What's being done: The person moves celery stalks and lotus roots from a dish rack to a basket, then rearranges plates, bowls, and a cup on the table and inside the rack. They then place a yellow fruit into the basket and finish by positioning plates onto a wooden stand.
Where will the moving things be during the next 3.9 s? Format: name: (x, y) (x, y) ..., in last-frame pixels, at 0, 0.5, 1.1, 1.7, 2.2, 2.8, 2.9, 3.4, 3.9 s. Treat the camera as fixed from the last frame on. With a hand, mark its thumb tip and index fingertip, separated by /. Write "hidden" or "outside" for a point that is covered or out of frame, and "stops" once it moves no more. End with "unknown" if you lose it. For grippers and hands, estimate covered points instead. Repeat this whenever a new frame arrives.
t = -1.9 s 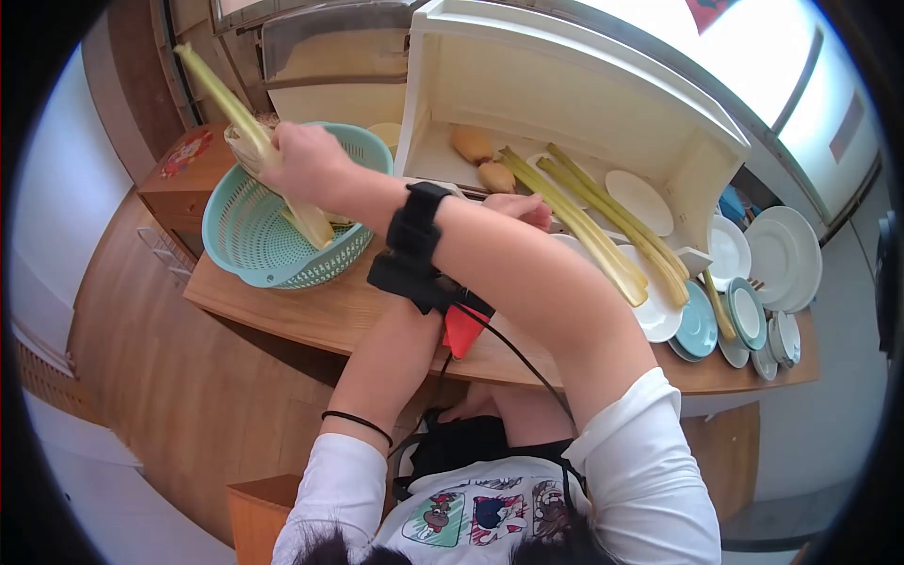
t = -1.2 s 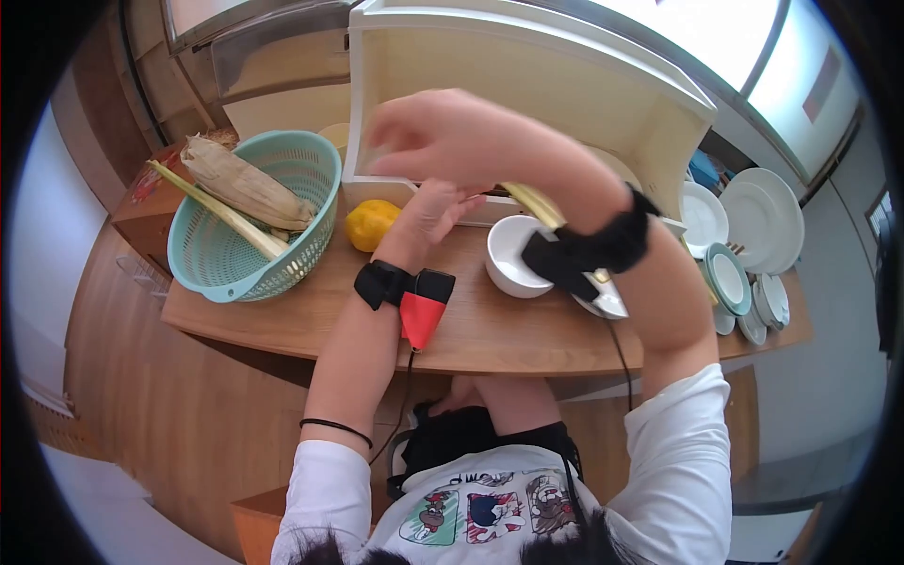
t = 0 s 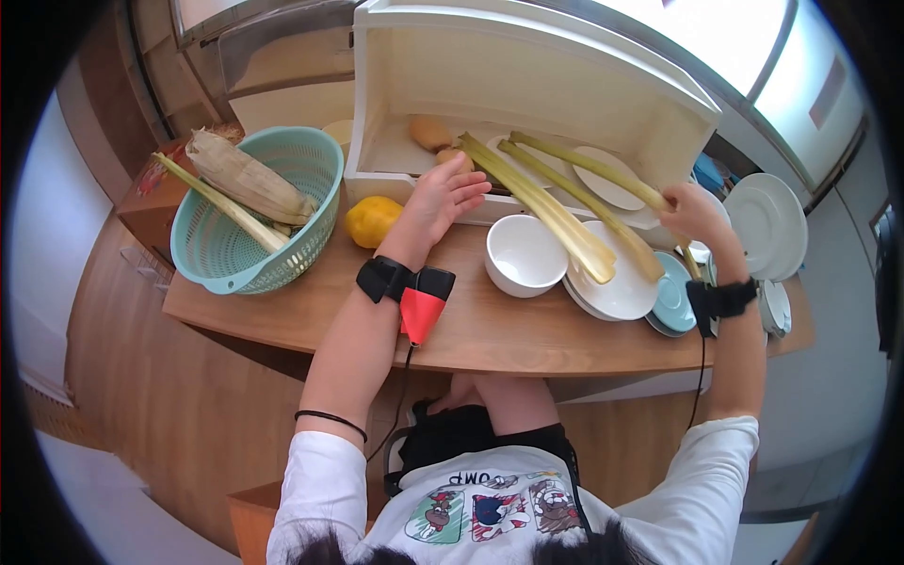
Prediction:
green celery stalk: (619, 178) (514, 96) (225, 180) (228, 202) stops
slender celery stalk: (593, 205) (593, 205) (593, 205) (593, 205) (584, 196) (603, 160) (576, 121) (250, 116) (220, 191)
right hand: (667, 215)/(672, 205) (525, 143)/(527, 134) (253, 214)/(268, 203) (292, 185)/(301, 156) (609, 222)/(614, 204) (632, 193)/(636, 177) (618, 171)/(620, 151) (230, 127)/(250, 87) (257, 223)/(267, 207)

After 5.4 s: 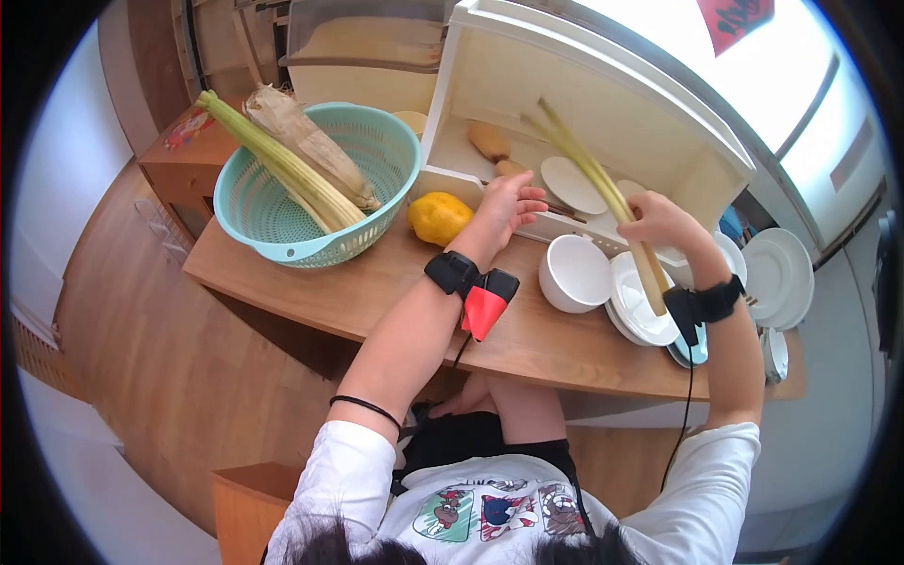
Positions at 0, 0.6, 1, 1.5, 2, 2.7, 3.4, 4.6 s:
broad forked celery stalks: (616, 206) (398, 127) (293, 105) (284, 143) (290, 148) stops
short celery stalk: (714, 311) (714, 311) (714, 311) (714, 311) (715, 312) (716, 312) (712, 311) (649, 156)
left hand: (528, 170)/(528, 179) (525, 170)/(535, 181) (526, 173)/(538, 184) (537, 179)/(541, 198) (528, 172)/(531, 180) stops
right hand: (623, 232)/(630, 223) (367, 121)/(396, 102) (267, 118)/(295, 85) (326, 210)/(360, 198) (655, 210)/(644, 208) (722, 336)/(733, 332) (721, 342)/(721, 348) (654, 233)/(667, 231)

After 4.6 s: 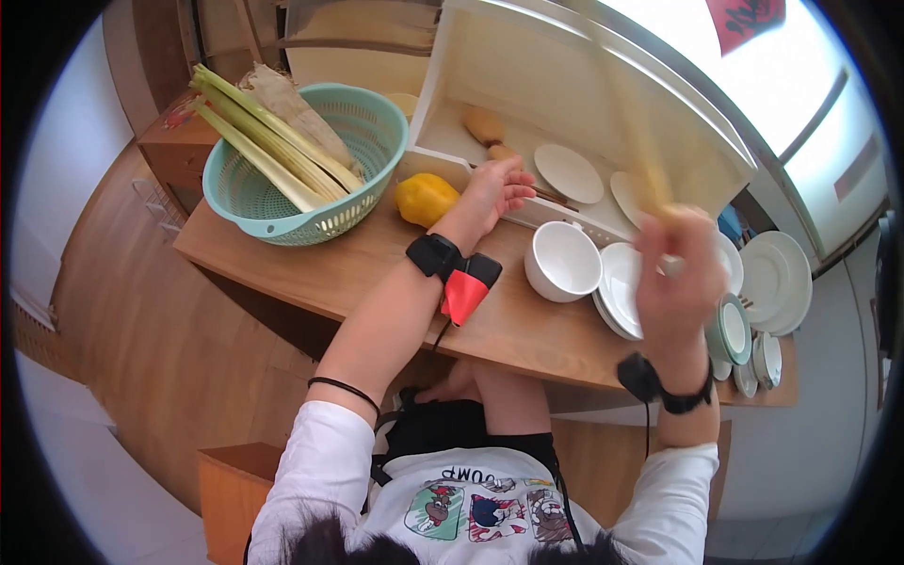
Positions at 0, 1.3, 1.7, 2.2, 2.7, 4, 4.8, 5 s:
short celery stalk: (636, 134) (315, 106) (305, 102) (331, 116) stops
white deep plate: (623, 288) (623, 288) (623, 288) (623, 288) (623, 288) (666, 302) (662, 290) (649, 306)
left hand: (516, 157)/(519, 166) (519, 155)/(525, 173) (517, 154)/(527, 173) (510, 157)/(522, 168) (517, 157)/(527, 167) (518, 161)/(534, 172) (556, 195)/(565, 210) (558, 193)/(565, 209)
right hand: (640, 217)/(655, 217) (352, 175)/(353, 168) (356, 162)/(355, 157) (440, 179)/(449, 169) (675, 333)/(682, 322) (698, 329)/(691, 307) (704, 309)/(693, 285) (689, 321)/(676, 298)

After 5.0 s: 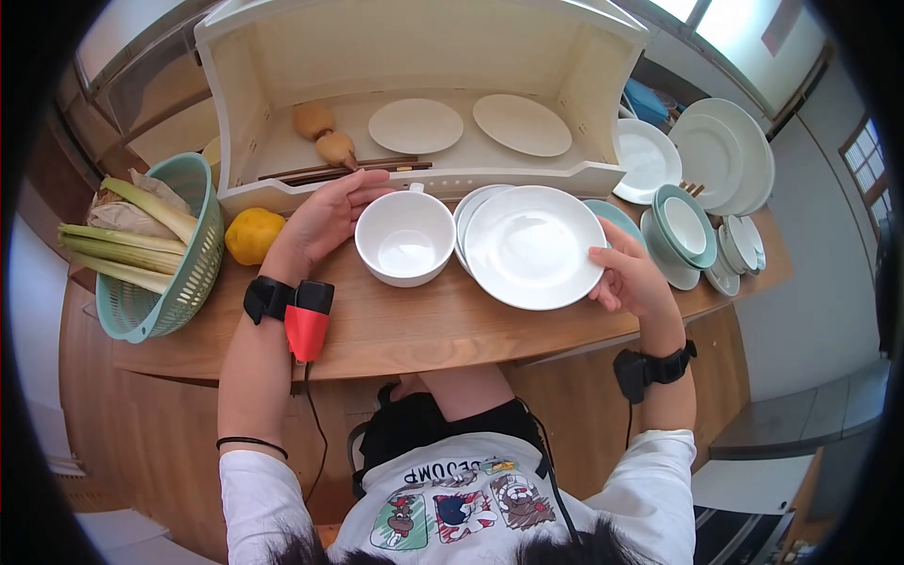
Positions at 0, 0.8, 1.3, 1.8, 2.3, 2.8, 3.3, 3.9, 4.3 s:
white deep plate: (535, 247) (520, 236) stops
white flat plate: (521, 126) (521, 126) (517, 122) (518, 114) (598, 144) (629, 246) (640, 240) (631, 237) (684, 163)
right hand: (597, 250)/(576, 223) (576, 156)/(581, 138) (536, 163)/(534, 152) (543, 130)/(543, 131) (657, 205)/(660, 197) (656, 302)/(656, 291) (667, 301)/(669, 289) (667, 296)/(667, 284) (706, 217)/(709, 209)

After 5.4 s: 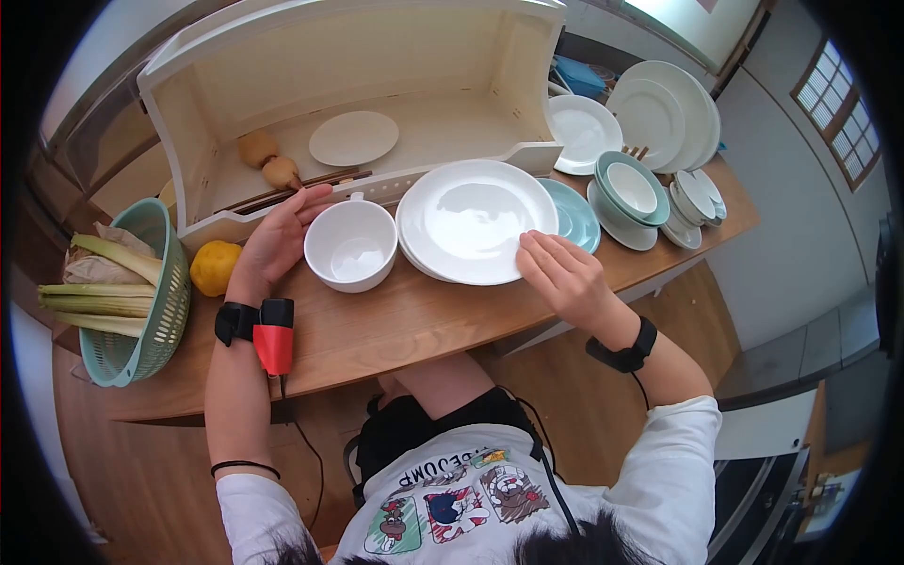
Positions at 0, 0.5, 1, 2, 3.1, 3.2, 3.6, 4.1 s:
white flat plate: (477, 222) (473, 221) (483, 219) (656, 103) (635, 120) stops
right hand: (534, 262)/(532, 252) (551, 235)/(561, 218) (537, 225)/(522, 226) (680, 114)/(687, 100) (657, 129)/(660, 129) (653, 131)/(658, 131) (619, 58)/(623, 60) (257, 175)/(272, 149)

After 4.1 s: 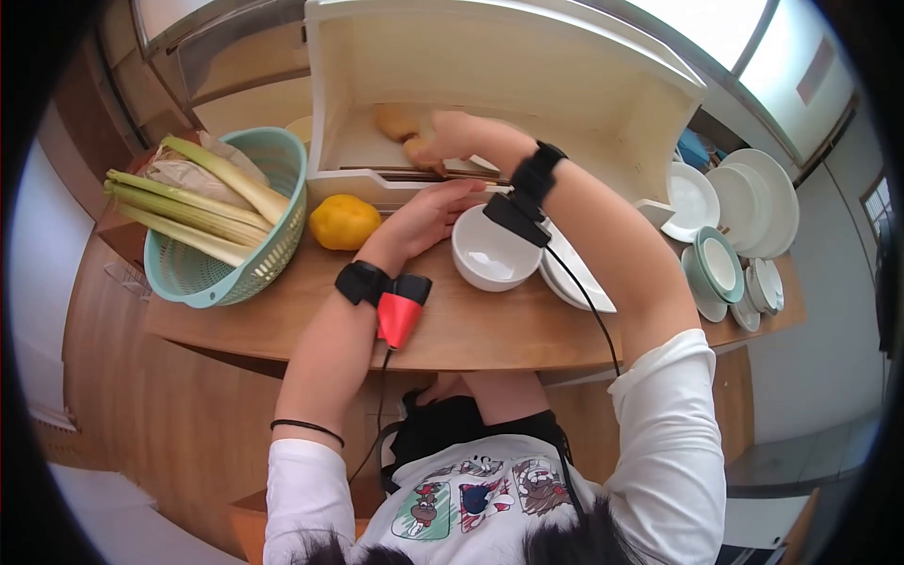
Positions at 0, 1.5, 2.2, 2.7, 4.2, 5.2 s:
lotus root: (410, 136) (545, 315) (495, 320) (496, 321) (510, 324) (510, 324)
left hand: (470, 181)/(488, 188) (438, 161)/(486, 188) (446, 161)/(490, 190) (483, 207)/(500, 208) (480, 216)/(498, 209) (483, 204)/(498, 206)
right hand: (417, 148)/(434, 128) (627, 350)/(614, 287) (562, 357)/(567, 315) (549, 360)/(545, 319) (420, 175)/(427, 158) (623, 202)/(634, 189)

